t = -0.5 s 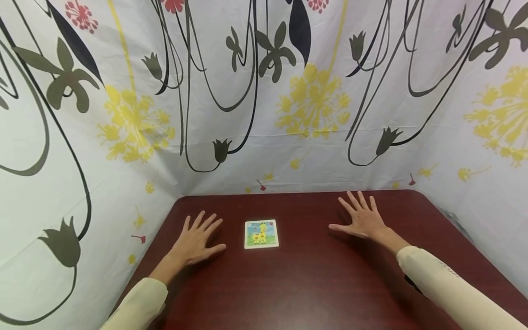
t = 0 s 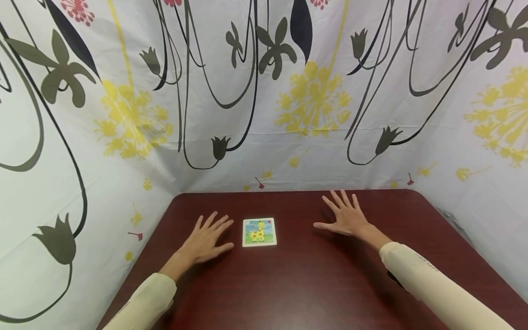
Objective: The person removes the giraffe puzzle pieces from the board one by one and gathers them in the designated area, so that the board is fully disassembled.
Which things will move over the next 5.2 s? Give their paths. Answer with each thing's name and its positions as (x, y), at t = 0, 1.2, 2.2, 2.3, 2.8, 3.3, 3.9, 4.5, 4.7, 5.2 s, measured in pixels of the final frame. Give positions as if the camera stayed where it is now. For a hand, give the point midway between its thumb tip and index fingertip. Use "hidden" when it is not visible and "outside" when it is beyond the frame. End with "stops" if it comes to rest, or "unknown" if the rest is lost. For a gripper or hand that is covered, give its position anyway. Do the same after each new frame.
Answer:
left hand: (237, 233) (248, 239) stops
right hand: (325, 211) (291, 215) (273, 220) (272, 220) (262, 221) (257, 223) (256, 224) (256, 224) (256, 223) (260, 222)

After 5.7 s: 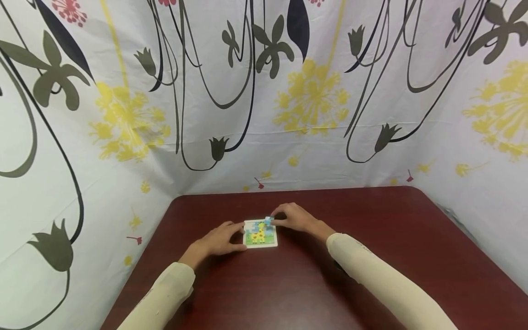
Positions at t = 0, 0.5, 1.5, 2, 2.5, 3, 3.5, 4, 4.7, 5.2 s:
light blue corner puzzle piece: (268, 221) (279, 221) (287, 222) stops
right hand: (276, 221) (287, 220) (295, 221) (291, 218) (276, 220) (265, 223) (261, 225) (261, 226) (260, 224) (261, 220)

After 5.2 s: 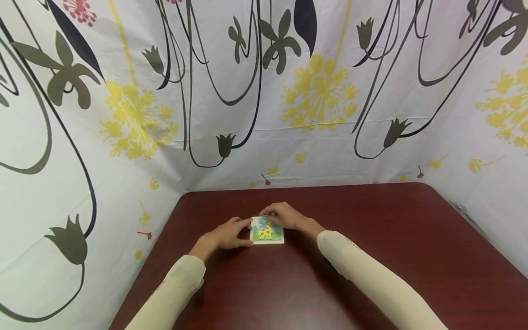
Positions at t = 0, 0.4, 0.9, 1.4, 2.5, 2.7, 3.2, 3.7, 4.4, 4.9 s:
blue puzzle piece with yellow giraffe head: (266, 219) (268, 217) (283, 213) (299, 211) (311, 219) stops
right hand: (268, 217) (271, 214) (287, 209) (304, 207) (314, 217) (314, 216) (311, 212) (299, 213) (284, 218) (278, 221)

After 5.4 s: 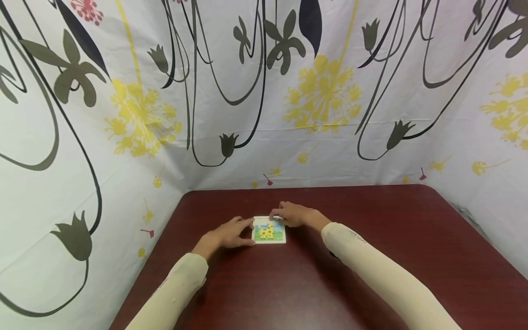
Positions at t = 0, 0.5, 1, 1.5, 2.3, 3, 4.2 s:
blue corner puzzle piece with red mark: (277, 222) (277, 222) (276, 221) (277, 221) (278, 220) (293, 213) (331, 219)
right hand: (280, 221) (281, 222) (280, 222) (281, 222) (283, 217) (297, 207) (334, 212)

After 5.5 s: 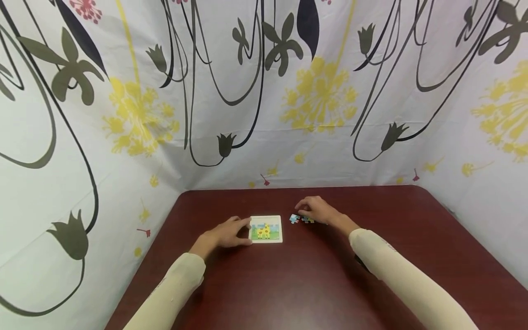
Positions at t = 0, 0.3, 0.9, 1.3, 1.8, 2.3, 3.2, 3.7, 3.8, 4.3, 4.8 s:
blue-green edge puzzle piece with yellow tab: (256, 229) (256, 229) (256, 229) (256, 229) (255, 228) (255, 227) (259, 224) (280, 220) (285, 221) (293, 227) (294, 230)
right hand: (303, 210) (288, 214) (267, 221) (263, 227) (262, 227) (262, 226) (266, 222) (287, 219) (291, 220) (301, 227) (302, 227)

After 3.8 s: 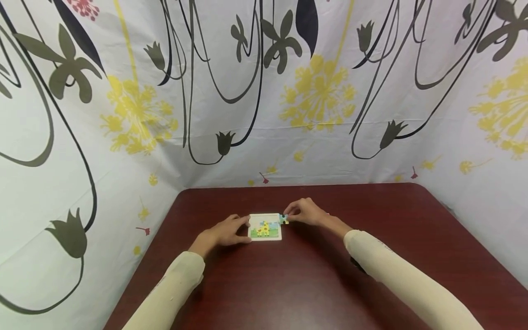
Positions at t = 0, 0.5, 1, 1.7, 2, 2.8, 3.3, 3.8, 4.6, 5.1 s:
blue-green edge puzzle piece with yellow tab: (284, 219) (292, 225) (293, 228) (294, 230) (294, 230) (294, 230) (294, 230) (294, 230) (294, 230) hidden
right hand: (290, 218) (300, 224) (301, 225) (277, 219) (271, 221) stops

